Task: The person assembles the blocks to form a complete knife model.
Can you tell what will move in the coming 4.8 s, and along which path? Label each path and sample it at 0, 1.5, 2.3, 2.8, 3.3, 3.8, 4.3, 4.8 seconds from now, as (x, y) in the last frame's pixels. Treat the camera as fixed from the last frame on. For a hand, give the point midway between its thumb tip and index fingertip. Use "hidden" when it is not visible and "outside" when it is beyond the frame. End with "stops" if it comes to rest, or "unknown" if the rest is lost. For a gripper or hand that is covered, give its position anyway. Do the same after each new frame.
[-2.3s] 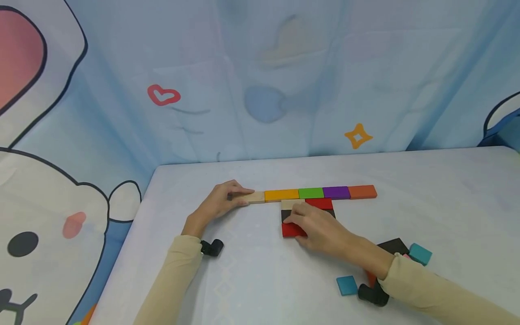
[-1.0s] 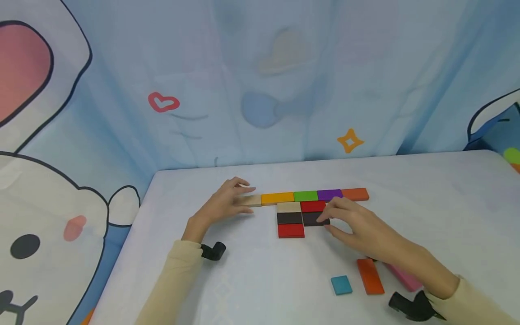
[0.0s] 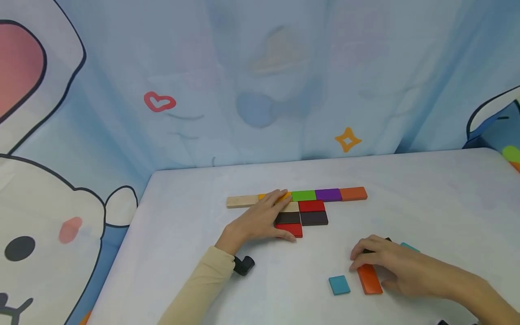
orange rectangular block: (369, 278) (317, 224) (315, 230) stops
black rectangular block: hidden (373, 255) (373, 255) (373, 255) (373, 255) (373, 255) (380, 250) (377, 243)
right hand: (376, 277) (326, 227) (323, 230) (326, 228) (328, 229) (353, 242) (377, 255) (377, 246)

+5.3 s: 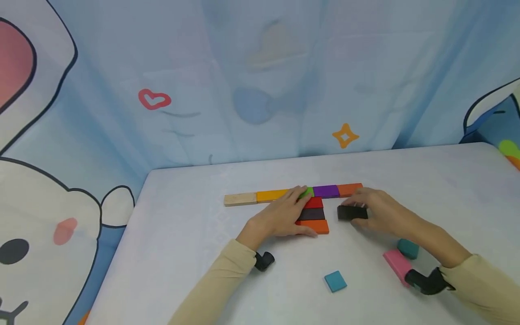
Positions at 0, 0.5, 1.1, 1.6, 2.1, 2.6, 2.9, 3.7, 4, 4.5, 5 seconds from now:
black rectangular block: (353, 212) (336, 202) (336, 202) (334, 203) stops
pink rectangular block: (400, 266) (400, 266) (400, 266) (400, 266) (400, 266) (391, 256) (382, 250) (359, 231) (340, 213) (335, 214) (336, 215)
right hand: (358, 214) (343, 203) (343, 203) (343, 213) (378, 264) (390, 258) (376, 249) (361, 232) (345, 216) stops

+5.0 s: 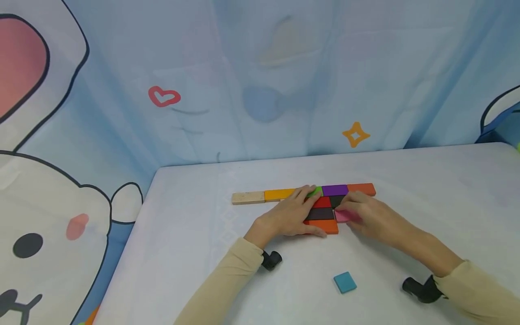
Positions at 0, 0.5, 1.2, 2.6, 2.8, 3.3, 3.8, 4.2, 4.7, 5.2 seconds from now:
teal square block: (419, 253) (419, 253) (419, 253) (376, 206) (369, 199) (365, 200) stops
right hand: (353, 218) (358, 216) (360, 218) (386, 209) (378, 201) (373, 202) (374, 204) (371, 209) (348, 279) (350, 284)

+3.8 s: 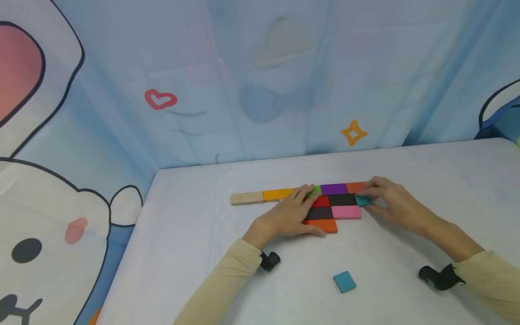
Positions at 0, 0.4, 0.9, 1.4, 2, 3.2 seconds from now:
blue square block: (344, 282) (344, 282) (344, 282) (344, 281) (350, 231) (344, 224)
right hand: (373, 202) (370, 207) (347, 279) (349, 283) (356, 234) (352, 224)

